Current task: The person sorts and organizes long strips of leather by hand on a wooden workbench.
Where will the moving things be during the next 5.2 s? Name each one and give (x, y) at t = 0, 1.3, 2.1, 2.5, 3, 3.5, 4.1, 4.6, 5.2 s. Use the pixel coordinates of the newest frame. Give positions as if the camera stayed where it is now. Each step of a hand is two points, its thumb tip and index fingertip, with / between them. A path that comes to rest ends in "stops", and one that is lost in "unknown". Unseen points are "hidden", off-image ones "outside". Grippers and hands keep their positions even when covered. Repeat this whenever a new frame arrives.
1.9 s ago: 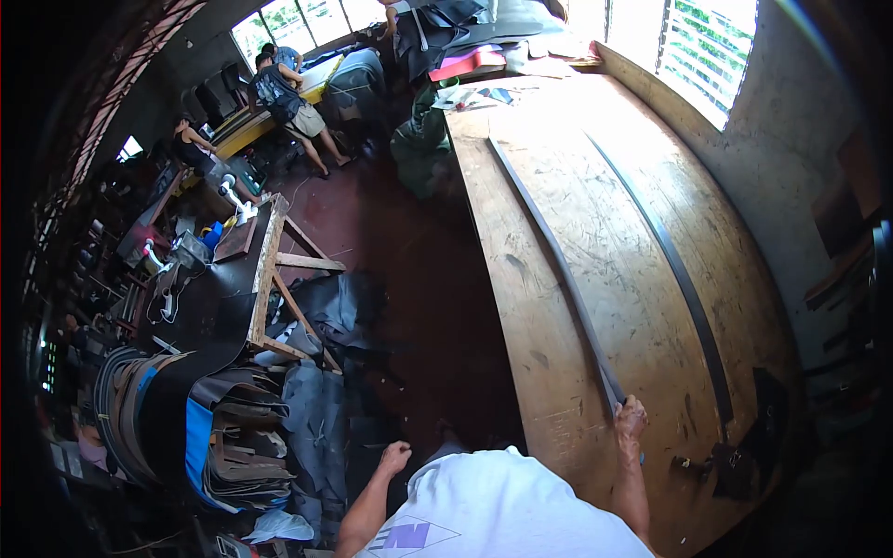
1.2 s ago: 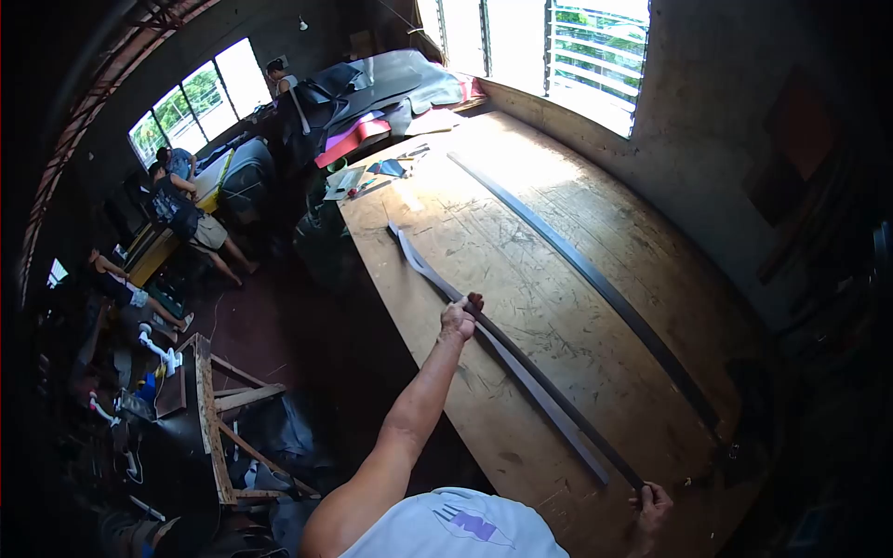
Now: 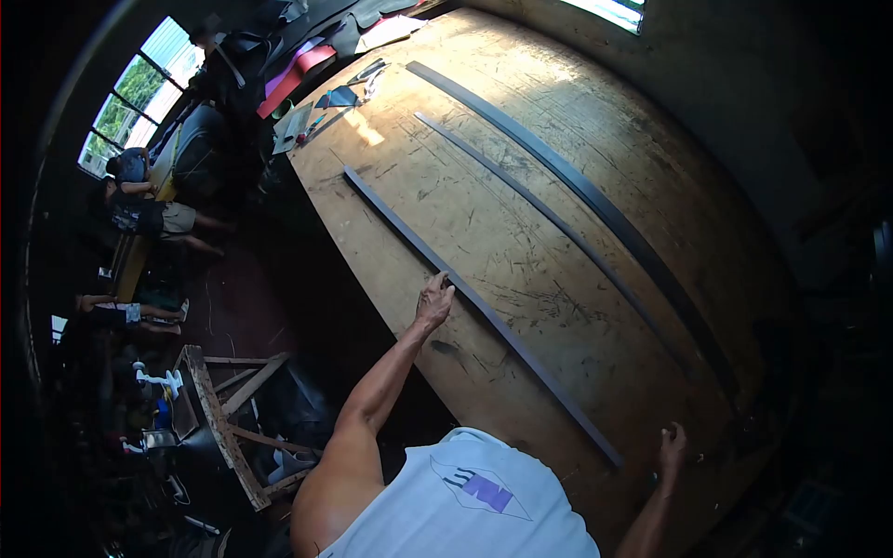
long grey-brown leather strip: (477, 303) (474, 308) (478, 311) (480, 379) (477, 384) (480, 373) (387, 378) (300, 364) (254, 327)
left hand: (451, 288)/(445, 273) (522, 471)/(520, 457) (557, 424)/(557, 425) (524, 413)/(523, 416) (512, 425)/(512, 428) (489, 452)/(483, 449) (320, 481)/(343, 467) (243, 409)/(245, 400) (206, 348)/(204, 337)
right hand: (664, 431)/(673, 424) (578, 442)/(590, 421) (577, 452)/(586, 439) (574, 518)/(582, 503) (641, 497)/(657, 490) (534, 468)/(533, 458) (332, 473)/(322, 450) (272, 425)/(251, 405) (209, 351)/(205, 340)

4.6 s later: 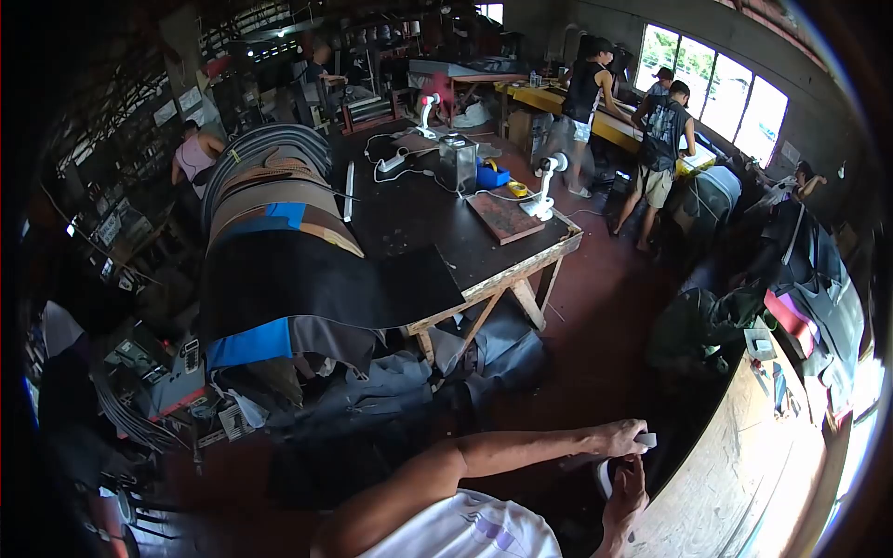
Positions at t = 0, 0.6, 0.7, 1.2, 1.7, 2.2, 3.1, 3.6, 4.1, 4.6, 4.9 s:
long grey-brown leather strip: (625, 449) (664, 346) (666, 327) (695, 282) (708, 258) (705, 263) (756, 220) (781, 214) (800, 211) (799, 216) (803, 228)
left hand: (643, 449)/(641, 439) (661, 350)/(667, 342) (664, 331)/(669, 324) (693, 281)/(696, 280) (703, 252)/(698, 257) (701, 266)/(700, 270) (768, 191)/(765, 184) (794, 168)/(793, 161) (813, 176)/(810, 171) (795, 194)/(797, 194) (792, 205)/(795, 206)
right hand: (619, 478)/(643, 456) (661, 356)/(666, 343) (665, 336)/(668, 326) (695, 290)/(696, 289) (712, 260)/(713, 263) (710, 258)/(710, 258) (725, 268)/(728, 276) (733, 289)/(736, 295) (768, 268)/(768, 273) (795, 244)/(798, 249) (803, 235)/(804, 244)

